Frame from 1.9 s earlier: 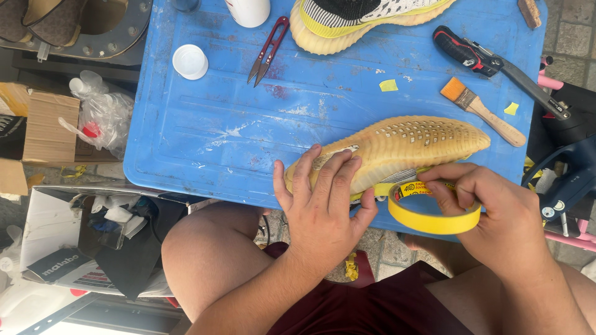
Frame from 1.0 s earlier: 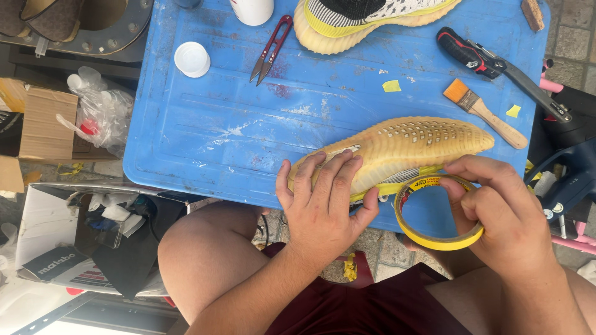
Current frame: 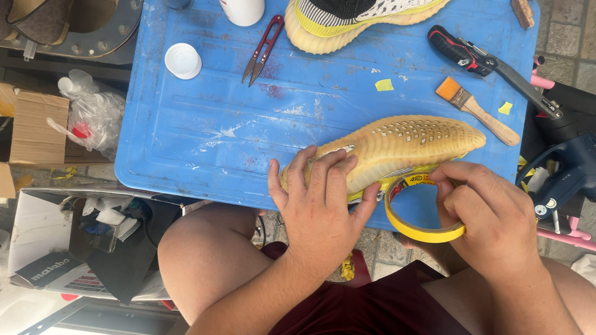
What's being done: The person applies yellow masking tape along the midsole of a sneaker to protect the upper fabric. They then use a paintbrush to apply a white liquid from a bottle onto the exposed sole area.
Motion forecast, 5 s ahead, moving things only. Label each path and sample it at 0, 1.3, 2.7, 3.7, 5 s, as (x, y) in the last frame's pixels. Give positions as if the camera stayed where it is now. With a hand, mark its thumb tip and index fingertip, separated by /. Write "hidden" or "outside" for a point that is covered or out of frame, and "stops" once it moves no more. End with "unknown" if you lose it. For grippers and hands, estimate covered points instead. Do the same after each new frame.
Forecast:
yellow masking tape roll: (426, 206) (431, 207) (437, 208) (434, 207) (464, 201)
left hand: (372, 185)/(349, 162) (382, 181)/(370, 152) (393, 180)/(367, 154) (396, 183)/(370, 159) (400, 172)/(400, 146)
right hand: (437, 183)/(461, 208) (431, 177)/(457, 179) (465, 187)/(474, 221) (458, 190)/(468, 217) (481, 172)/(504, 202)

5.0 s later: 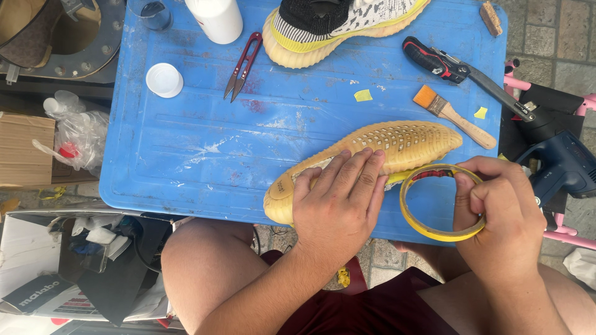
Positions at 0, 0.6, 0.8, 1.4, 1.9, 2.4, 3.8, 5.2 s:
yellow masking tape roll: (443, 202) (442, 200) (445, 200) (454, 190) (461, 191) (450, 192) (477, 183) (499, 167)
left hand: (380, 177)/(377, 151) (392, 182)/(383, 149) (397, 177)/(405, 140) (409, 175)/(428, 138) (411, 183)/(427, 164) (409, 182)/(410, 169) (400, 177)/(413, 168) (394, 174)/(421, 142)
right hand: (457, 173)/(480, 201) (456, 176)/(474, 206) (452, 180)/(475, 207) (457, 175)/(478, 197) (425, 224)/(437, 195) (400, 210)/(418, 203) (427, 197)/(452, 209) (397, 170)/(409, 168)

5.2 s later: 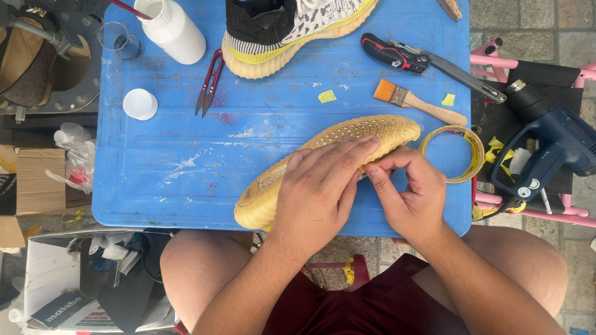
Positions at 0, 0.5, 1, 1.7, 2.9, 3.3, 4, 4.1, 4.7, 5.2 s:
white and black knit sneaker: (326, 166) (325, 167) (323, 166) (324, 161) (322, 159) (319, 158) (316, 168) (314, 168) (308, 156) (309, 145)
left hand: (357, 173)/(372, 140) (354, 173)/(371, 143) (347, 180)/(363, 147) (342, 168)/(339, 125) (347, 167)/(347, 116) (349, 173)/(348, 116) (295, 189)/(298, 172) (291, 189)/(298, 170) (250, 192)/(261, 162) (264, 173)/(257, 146)
right hand: (369, 168)/(381, 165) (372, 167)/(381, 169) (377, 159)/(415, 127) (358, 161)/(367, 110) (354, 148)/(361, 109) (356, 157)/(352, 144) (350, 164)/(331, 157) (350, 165)/(331, 156) (360, 139)/(354, 115) (358, 135)/(356, 99)

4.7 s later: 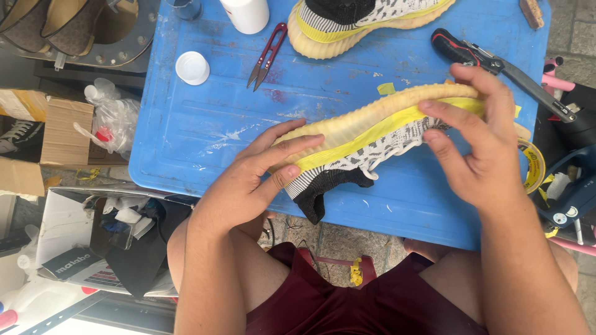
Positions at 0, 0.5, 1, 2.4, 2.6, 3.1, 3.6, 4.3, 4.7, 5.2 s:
white and black knit sneaker: (372, 141) (373, 130) (384, 137) (370, 145) (364, 139) (359, 133) (371, 135) (341, 136) (225, 178) (237, 172)
dark blue heat gun: (577, 177) (577, 177) (577, 177) (577, 177) (577, 177) (577, 177) (577, 177) (577, 177) (509, 116) (531, 114)
left hand: (301, 170)/(319, 141) (316, 154)/(314, 124) (274, 137)/(310, 110) (270, 141)/(288, 133) (299, 178)/(278, 123) (300, 188)/(276, 112) (293, 176)/(273, 149) (302, 175)/(297, 156) (193, 222)/(185, 213) (206, 210)/(197, 213)
right hand: (424, 133)/(426, 106) (422, 129)/(430, 90) (470, 105)/(468, 71) (477, 112)/(461, 98) (467, 114)/(457, 90) (448, 129)/(457, 85) (571, 108)/(575, 98) (583, 130)/(589, 114) (467, 149)/(504, 148) (482, 163)/(526, 150)

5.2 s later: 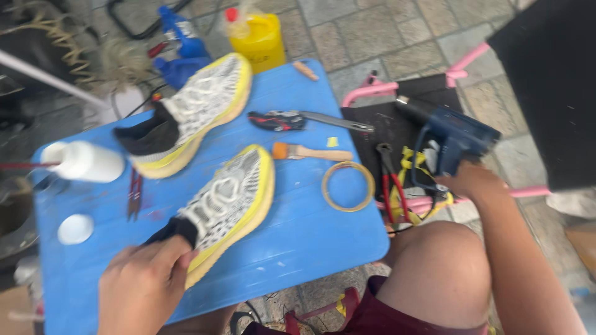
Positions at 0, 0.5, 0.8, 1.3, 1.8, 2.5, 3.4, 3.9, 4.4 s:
white and black knit sneaker: (214, 214) (290, 182) (307, 190) (294, 190) (249, 182) (229, 196) (257, 190) (262, 209) (230, 198)
white plastic bottle: (86, 162) (86, 162) (86, 162) (246, 73) (241, 74) (311, 118) (342, 110) stops
thin red paintbrush: (26, 166) (26, 166) (26, 166) (230, 37) (237, 35) (304, 96) (340, 84) stops
dark blue heat gun: (456, 135) (446, 189) stops
left hand: (188, 254)/(179, 257) (256, 190)/(239, 172) (277, 193)/(268, 177) (269, 189)/(267, 155) (219, 178)/(224, 158) (225, 225)/(206, 200) (243, 201)/(213, 206) (219, 203)/(206, 190) (203, 184)/(215, 181)
right hand: (434, 180)/(466, 165) (429, 212)/(455, 190) (390, 131)/(402, 113) (267, 94)/(256, 10) (306, 90)/(301, 5) (319, 136)/(338, 62) (334, 195)/(333, 159) (342, 224)/(305, 195) (311, 275)/(279, 215)

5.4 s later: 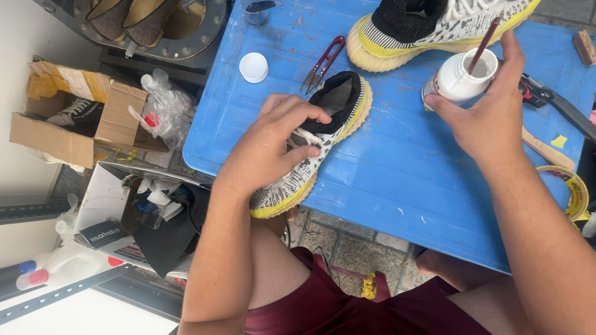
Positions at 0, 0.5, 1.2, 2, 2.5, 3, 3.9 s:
white and black knit sneaker: (312, 144) (331, 136) (333, 135) (333, 135) (333, 135) (327, 135) (319, 120)
white plastic bottle: (460, 79) (439, 108) (443, 122) (442, 137) (457, 121) stops
thin red paintbrush: (483, 45) (453, 93) (506, 109) (507, 156) outside outside outside
left hand: (321, 154)/(327, 121) (343, 121)/(331, 92) (446, 145)/(423, 97) (436, 159)/(424, 110) (459, 156)/(428, 89) (344, 145)/(279, 90) (324, 116)/(327, 109)
right hand: (428, 102)/(506, 40) (415, 139)/(473, 58) (492, 114)/(496, 108) (461, 166)/(465, 155) outside/(587, 123) outside outside

